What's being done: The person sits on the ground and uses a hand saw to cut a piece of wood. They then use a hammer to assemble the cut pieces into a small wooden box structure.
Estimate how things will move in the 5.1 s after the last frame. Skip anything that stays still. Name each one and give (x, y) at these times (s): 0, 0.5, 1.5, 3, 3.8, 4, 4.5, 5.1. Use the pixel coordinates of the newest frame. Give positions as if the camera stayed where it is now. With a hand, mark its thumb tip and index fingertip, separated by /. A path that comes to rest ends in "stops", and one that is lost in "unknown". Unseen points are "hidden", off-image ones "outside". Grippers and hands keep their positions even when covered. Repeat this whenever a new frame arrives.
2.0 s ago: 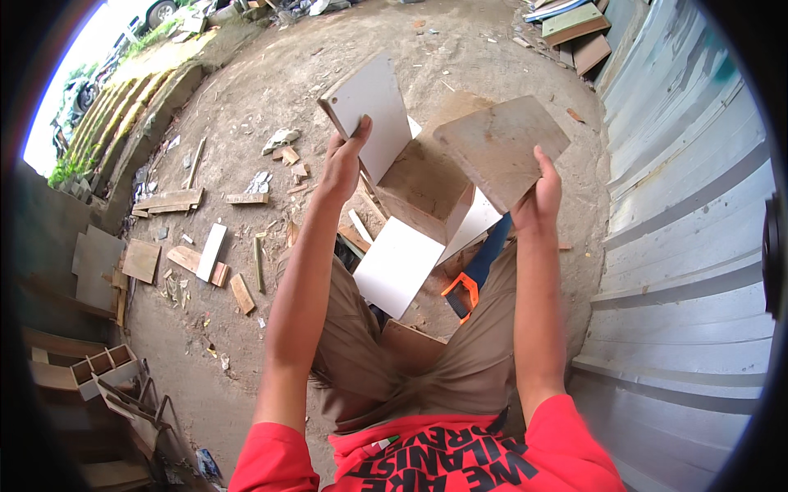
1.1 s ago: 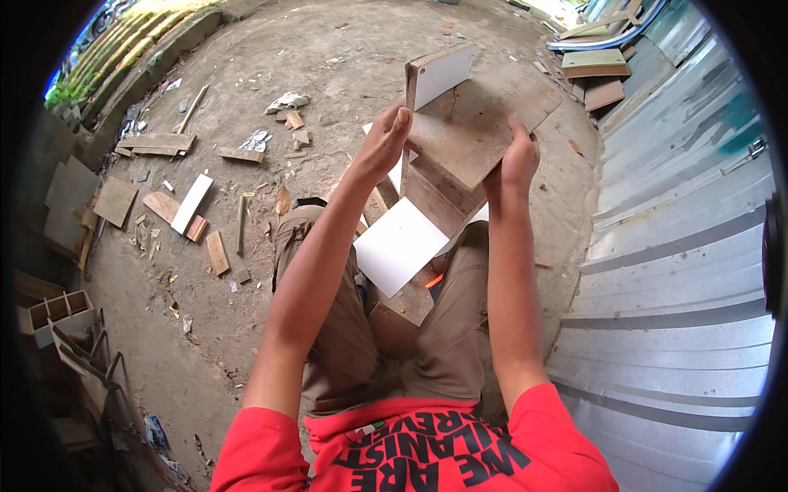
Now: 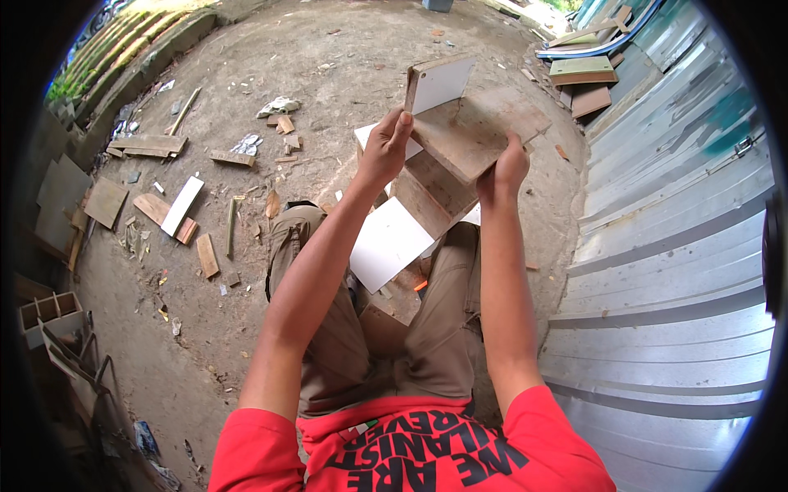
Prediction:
white and brown wooden box assembly: (426, 193) (427, 194) (427, 193) (426, 194) (428, 193) (432, 190) (406, 171) (367, 134)
brown wooden board: (478, 130) (480, 131) (482, 129) (482, 132) (481, 123) (479, 118) (451, 102) (512, 174)
left hand: (408, 113)/(416, 122) (407, 112)/(416, 112) (407, 114)/(419, 116) (413, 114)/(422, 116) (404, 114)/(412, 112) (420, 131)/(412, 108) (377, 129)/(369, 122) (307, 154)/(318, 152)
right hand: (510, 128)/(504, 124) (512, 131)/(501, 125) (510, 129)/(507, 125) (509, 131)/(511, 127) (525, 121)/(512, 122) (517, 117)/(507, 117) (485, 104)/(474, 106) (528, 184)/(521, 177)

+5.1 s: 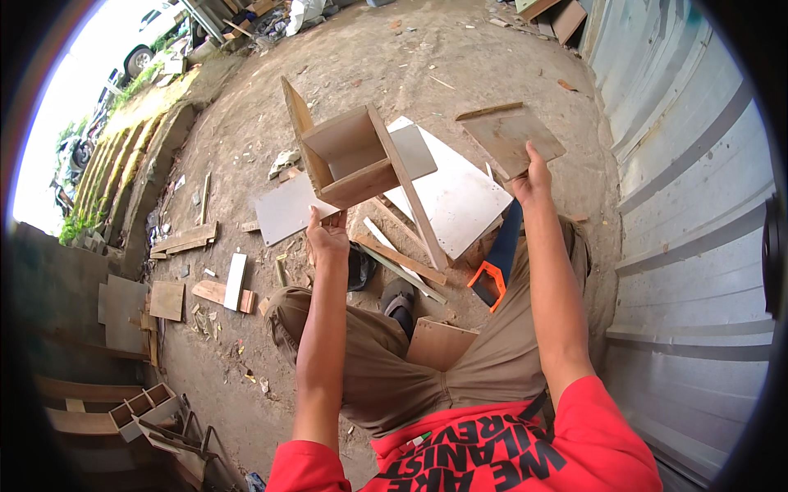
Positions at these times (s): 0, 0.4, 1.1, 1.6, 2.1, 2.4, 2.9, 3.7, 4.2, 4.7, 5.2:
white and brown wooden box assembly: (351, 166) (429, 184) (461, 179) stops
brown wooden board: (510, 138) (569, 147) (438, 173) (405, 220) (424, 246) (429, 243) (420, 238) (423, 241) (479, 252) stops
left hand: (309, 207)/(320, 199) (397, 226)/(404, 217) (356, 218)/(372, 219) (402, 225)/(394, 228) (417, 256)/(410, 250) (432, 256)/(414, 250) (415, 237)/(409, 242) (385, 231)/(390, 236) (418, 227)/(409, 233) (421, 231)/(419, 237) (419, 234)/(407, 237)
right hand: (529, 141)/(521, 136) (585, 155)/(575, 146) (479, 201)/(485, 175) (452, 252)/(444, 221) (481, 282)/(477, 254) (488, 272)/(485, 248) (471, 263)/(470, 246) (479, 264)/(480, 254) (517, 274)/(524, 265) (513, 274)/(527, 268) (507, 271)/(525, 267)

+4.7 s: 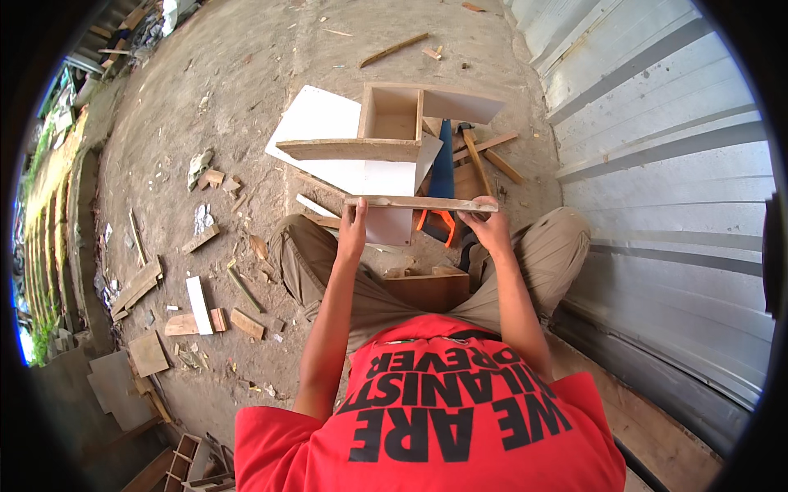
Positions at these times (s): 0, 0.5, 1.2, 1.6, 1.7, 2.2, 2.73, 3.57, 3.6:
brown wooden board: (421, 203) (417, 203) (384, 207) stops
left hand: (360, 200)/(358, 202) (357, 201)/(345, 203) (333, 202)/(317, 205) (338, 204)/(335, 205) (336, 204)/(335, 204) (333, 204)/(330, 206) (337, 203)/(333, 205) (341, 203)/(345, 203) (342, 203)/(346, 203)
right hand: (460, 213)/(472, 203) (454, 213)/(470, 203) (435, 216)/(437, 209) stops

